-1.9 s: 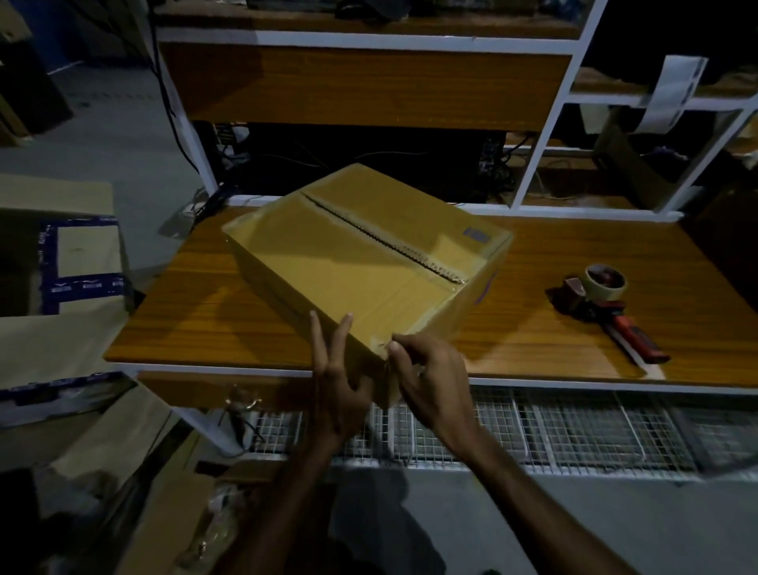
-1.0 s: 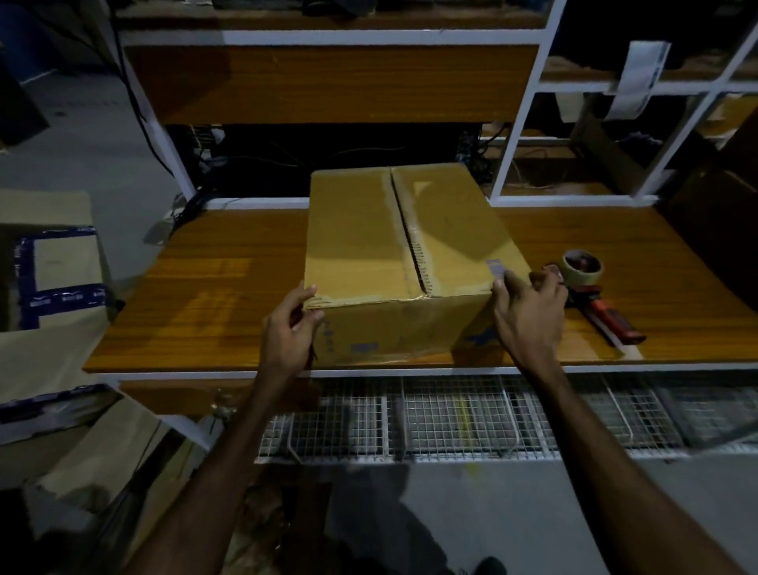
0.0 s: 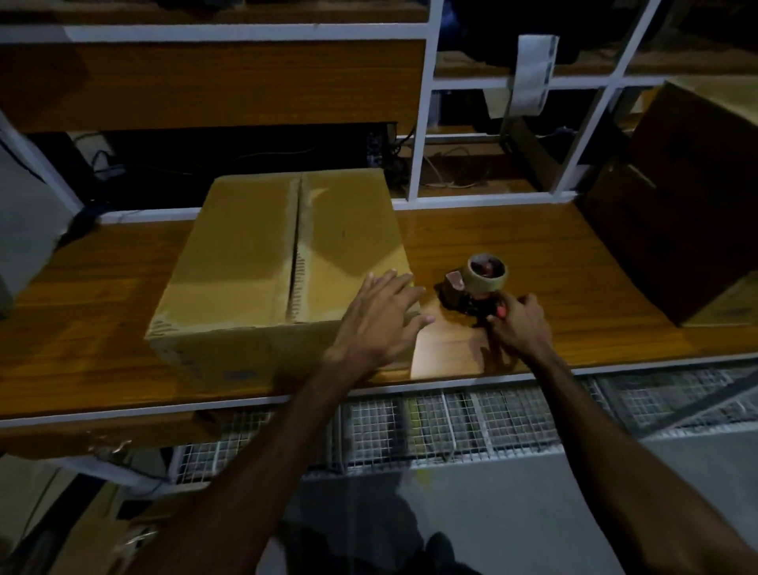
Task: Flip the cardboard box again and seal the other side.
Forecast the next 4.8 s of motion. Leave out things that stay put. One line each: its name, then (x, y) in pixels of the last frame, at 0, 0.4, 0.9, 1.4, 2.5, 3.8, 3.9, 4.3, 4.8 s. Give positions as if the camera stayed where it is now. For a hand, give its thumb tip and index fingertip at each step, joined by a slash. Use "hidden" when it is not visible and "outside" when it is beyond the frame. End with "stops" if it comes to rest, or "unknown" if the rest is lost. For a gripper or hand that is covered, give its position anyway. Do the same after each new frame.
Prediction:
red and black tape dispenser: (477, 292) (477, 286) (485, 224) (456, 201) (272, 221) (235, 256) (234, 259) (230, 273) (237, 275)
left hand: (433, 313)/(425, 287) (450, 296)/(437, 284) (430, 232)/(433, 251) (408, 214)/(413, 237) (197, 288)/(190, 289) (128, 321)/(122, 332) (134, 324)/(126, 335) (163, 338)/(157, 349) (185, 379)/(179, 382)
right hand: (487, 318)/(495, 294) (480, 312)/(478, 291) (479, 260)/(484, 243) (448, 248)/(452, 226) (278, 278)/(275, 253) (261, 298)/(249, 273) (261, 300)/(249, 276) (256, 310)/(250, 284) (266, 310)/(254, 284)

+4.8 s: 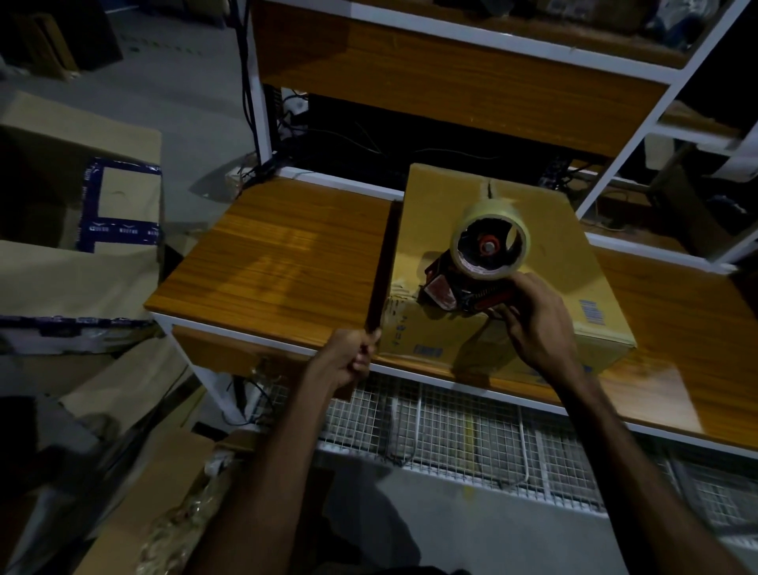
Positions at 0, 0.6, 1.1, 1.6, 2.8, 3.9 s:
red and black tape dispenser: (476, 263) (484, 266) (515, 272) (737, 320) outside outside
left hand: (376, 340)/(374, 340) (398, 310)/(398, 287) (384, 305)/(394, 289) (386, 310)/(393, 290) (546, 347)/(569, 322) (551, 343)/(568, 319)
right hand: (497, 303)/(494, 276) (497, 302)/(494, 278) (503, 301)/(500, 271) (656, 336)/(654, 314) (701, 356)/(699, 333) (707, 391)/(698, 366)

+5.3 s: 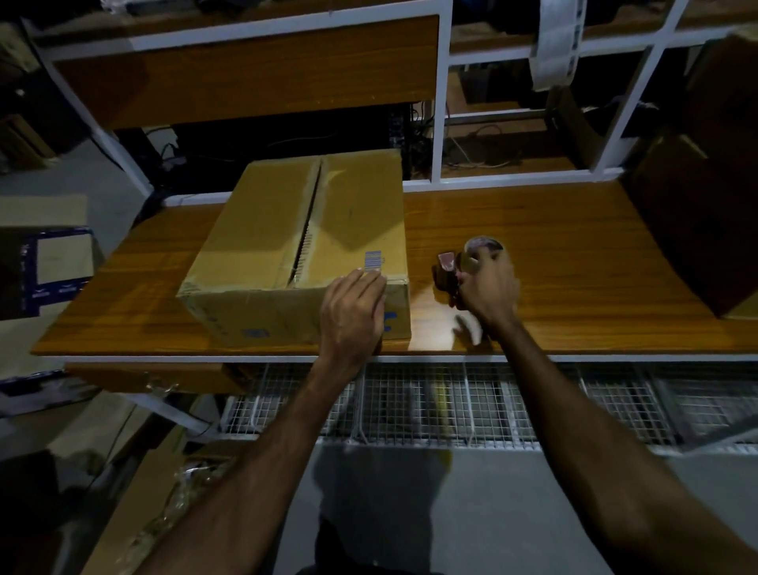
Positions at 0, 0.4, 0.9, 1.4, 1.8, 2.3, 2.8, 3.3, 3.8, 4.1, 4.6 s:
right hand: (462, 278)/(473, 255) (420, 291)/(419, 293) (420, 268)/(422, 269) (412, 289)/(416, 294) (411, 300)/(415, 286) (405, 305)/(408, 295) (400, 301)/(409, 304) (398, 289)/(410, 285) (403, 291)/(395, 289) (405, 291)/(395, 289) (404, 297)/(396, 291)

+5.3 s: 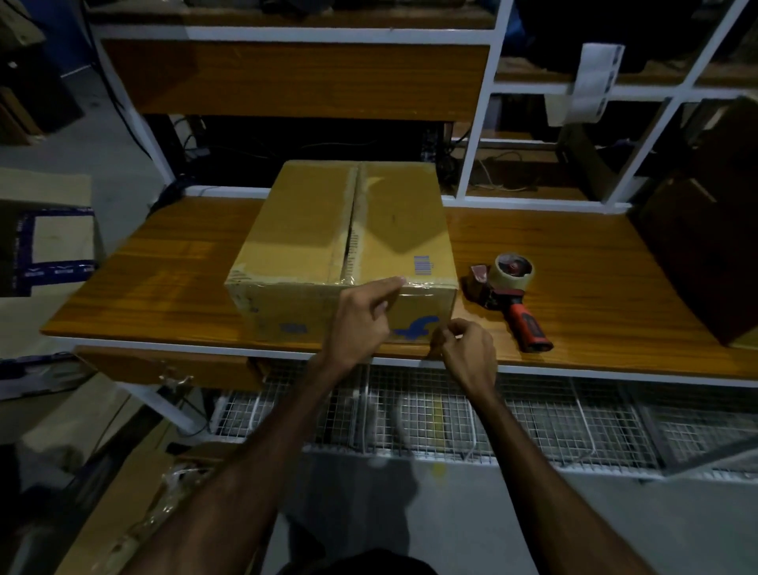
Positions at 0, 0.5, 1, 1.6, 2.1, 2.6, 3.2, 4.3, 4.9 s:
left hand: (377, 305)/(395, 273) (196, 308)/(212, 274) (232, 295)/(234, 271) (240, 297)/(231, 294) (241, 291)/(241, 282) (240, 290)/(240, 287) (231, 292)/(239, 282) (352, 256)/(356, 238) (366, 204)/(361, 186)
right hand: (443, 327)/(441, 329) (301, 269)/(295, 265) (279, 269)/(278, 271) (266, 286)/(282, 271) (283, 289)/(292, 281) (407, 294)/(420, 286) (447, 291)/(454, 273) (351, 250)/(352, 260) (360, 238)/(363, 244)

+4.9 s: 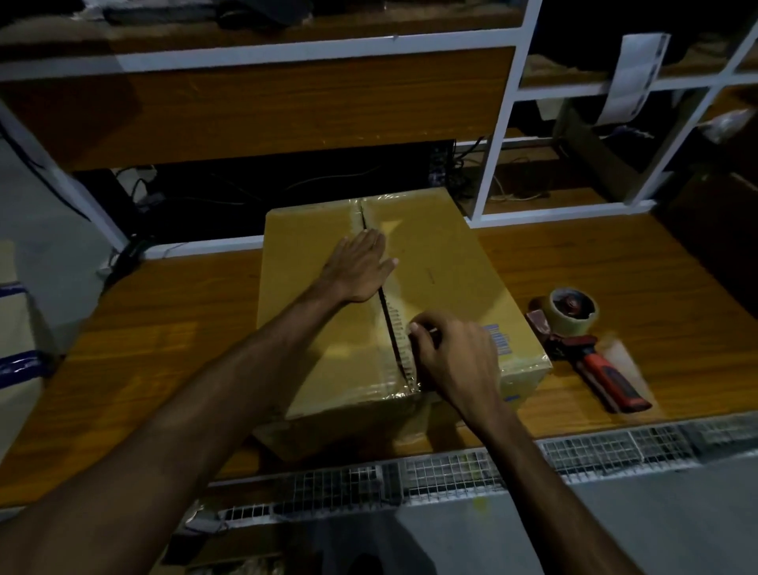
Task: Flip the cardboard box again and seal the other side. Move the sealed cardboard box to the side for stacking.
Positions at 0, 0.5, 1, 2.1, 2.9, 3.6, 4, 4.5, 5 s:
brown cardboard box: (388, 322) (388, 322) (388, 322) (398, 344) (406, 405) outside outside outside outside
left hand: (393, 260)/(379, 233) (392, 238)/(368, 214) (412, 355)/(396, 309) (283, 435)/(262, 401) (237, 525)/(259, 472) outside/(445, 451) outside outside outside
right hand: (413, 322)/(414, 326) (416, 317)/(413, 323) (420, 317)/(415, 320) (536, 363)/(534, 342) (564, 452)/(582, 417) outside unknown

